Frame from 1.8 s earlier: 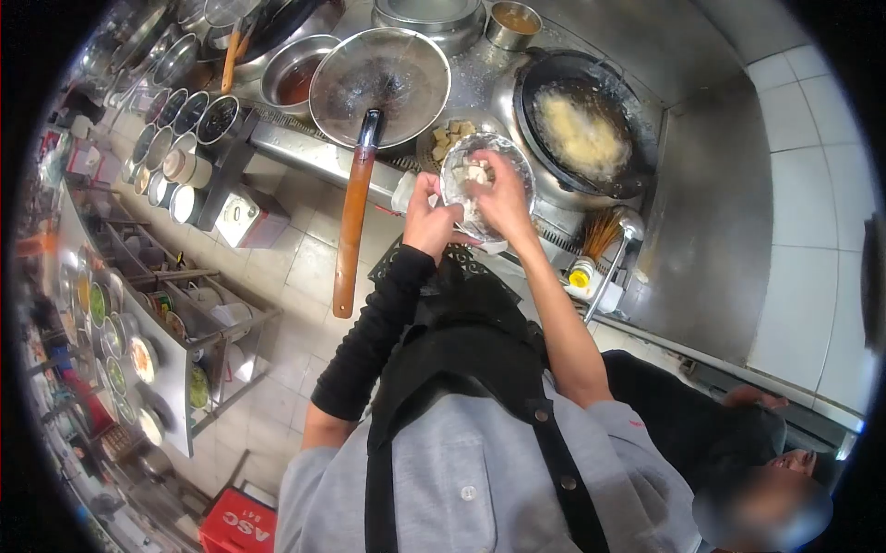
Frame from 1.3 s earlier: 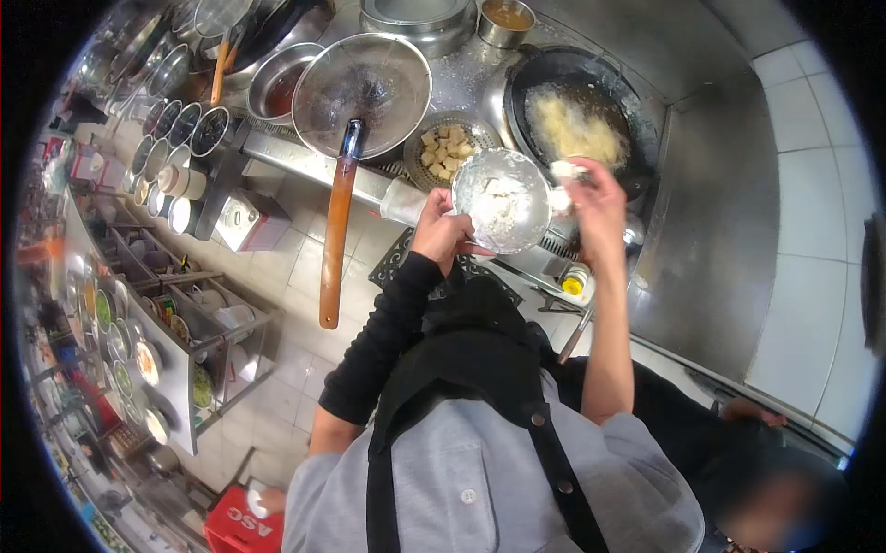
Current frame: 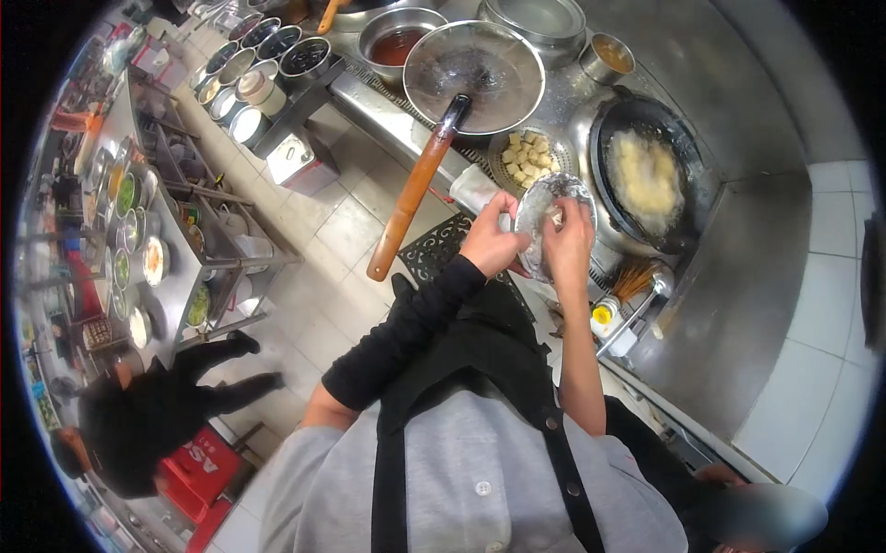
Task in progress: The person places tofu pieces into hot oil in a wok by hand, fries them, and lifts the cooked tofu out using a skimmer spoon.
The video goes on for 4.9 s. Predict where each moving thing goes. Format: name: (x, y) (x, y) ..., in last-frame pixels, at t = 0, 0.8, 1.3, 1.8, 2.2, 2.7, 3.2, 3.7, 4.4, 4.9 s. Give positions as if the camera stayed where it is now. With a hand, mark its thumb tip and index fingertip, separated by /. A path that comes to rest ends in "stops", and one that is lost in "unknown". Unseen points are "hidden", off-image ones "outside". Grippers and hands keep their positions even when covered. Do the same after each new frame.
floury steel bowl: (554, 225) (214, 269) (164, 316) (153, 316) stops
left hand: (529, 241)/(518, 215) (221, 304)/(215, 294) (171, 328)/(174, 321) (178, 160)/(190, 147) outside outside (511, 3)/(511, 3) outside outside (253, 45)/(258, 23)
right hand: (554, 218)/(562, 204) (573, 52)/(560, 31) (295, 81)/(287, 70) outside (535, 8)/(536, 10) (529, 10)/(527, 5) (525, 21)/(521, 16) (522, 10)/(519, 5) outside (590, 89)/(588, 93)

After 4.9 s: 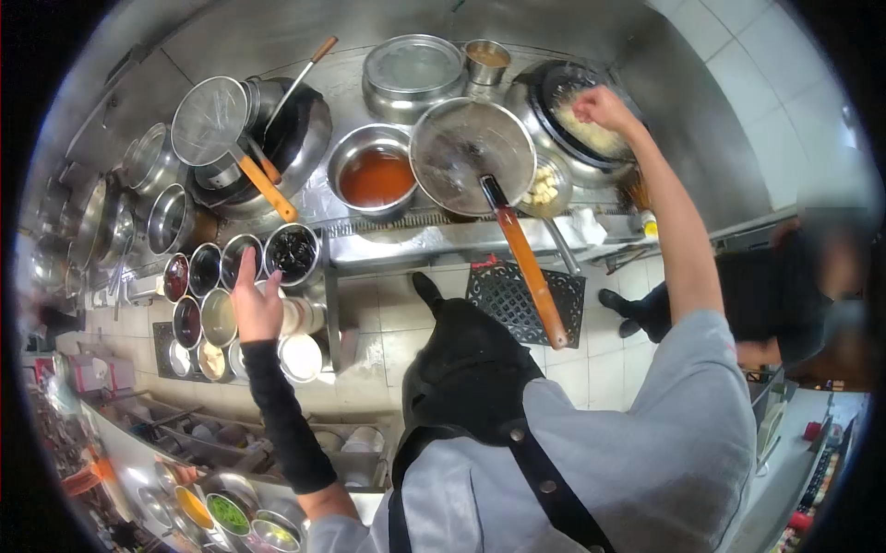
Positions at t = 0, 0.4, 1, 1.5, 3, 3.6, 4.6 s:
large mesh skimmer with wooden handle: (491, 191) (491, 191) (491, 191) (491, 191) (595, 167) (666, 117) (627, 125)
left hand: (274, 275)/(251, 248) (319, 368)/(298, 345) (655, 302)/(646, 280) (617, 293)/(588, 300) (775, 307)/(785, 278) (802, 253)/(804, 225) (802, 238)/(801, 208)
right hand: (578, 108)/(577, 111) (663, 248)/(663, 253) (603, 295)/(600, 296) (607, 292)/(605, 278) (684, 295)/(671, 285) (700, 194)/(699, 189) (682, 198)/(678, 192)

